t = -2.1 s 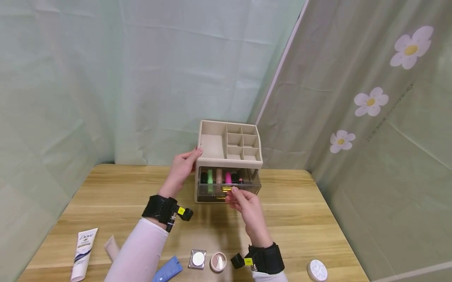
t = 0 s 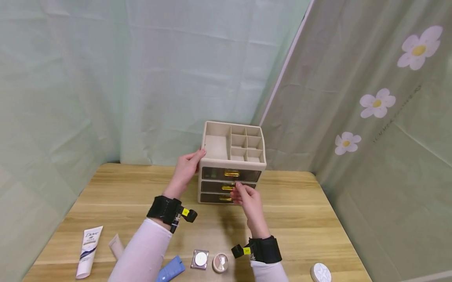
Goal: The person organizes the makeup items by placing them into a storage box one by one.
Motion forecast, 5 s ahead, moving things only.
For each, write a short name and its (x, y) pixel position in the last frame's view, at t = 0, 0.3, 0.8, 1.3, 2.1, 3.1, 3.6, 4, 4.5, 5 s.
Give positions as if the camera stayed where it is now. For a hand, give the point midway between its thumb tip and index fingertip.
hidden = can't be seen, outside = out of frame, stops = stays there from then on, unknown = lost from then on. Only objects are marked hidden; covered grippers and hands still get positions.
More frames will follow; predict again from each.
clear drawer with gold handle: (228, 188) (228, 188) (228, 188) (228, 190) (228, 198) (229, 205) stops
right hand: (227, 187) (223, 193) (223, 189) (223, 192) (224, 207) (224, 220) (223, 222) (222, 223) (222, 226) (232, 224)

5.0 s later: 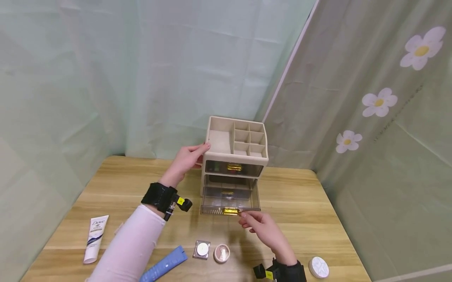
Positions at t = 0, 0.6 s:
right hand: (233, 216) (270, 229)

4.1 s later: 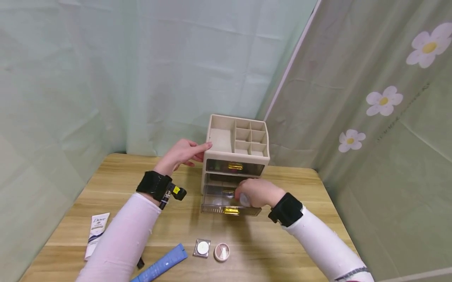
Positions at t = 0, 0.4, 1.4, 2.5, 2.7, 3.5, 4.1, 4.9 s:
right hand: (237, 200) (238, 201) (231, 195) (218, 245) (216, 250) (213, 256) stops

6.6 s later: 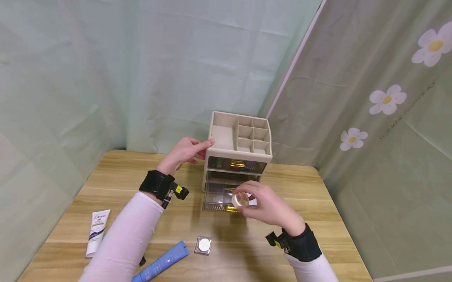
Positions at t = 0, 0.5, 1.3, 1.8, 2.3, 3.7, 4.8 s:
round pink blush pot: (240, 200) (237, 190) (235, 195) (234, 197) stops
right hand: (229, 201) (224, 191) (222, 196) (222, 197) (222, 197) (221, 198) (212, 232)

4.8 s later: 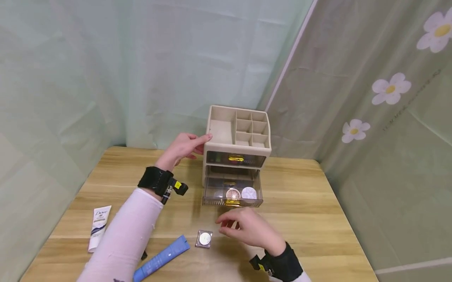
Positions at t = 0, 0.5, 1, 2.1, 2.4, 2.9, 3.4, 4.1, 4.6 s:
square clear case of white eyeshadow: (204, 239) (204, 239) (203, 241) (218, 187) (217, 190) (217, 192) (215, 195) stops
right hand: (210, 227) (195, 247) (195, 247) (206, 190) (207, 192) (206, 194) (207, 194) (209, 187) (266, 138)

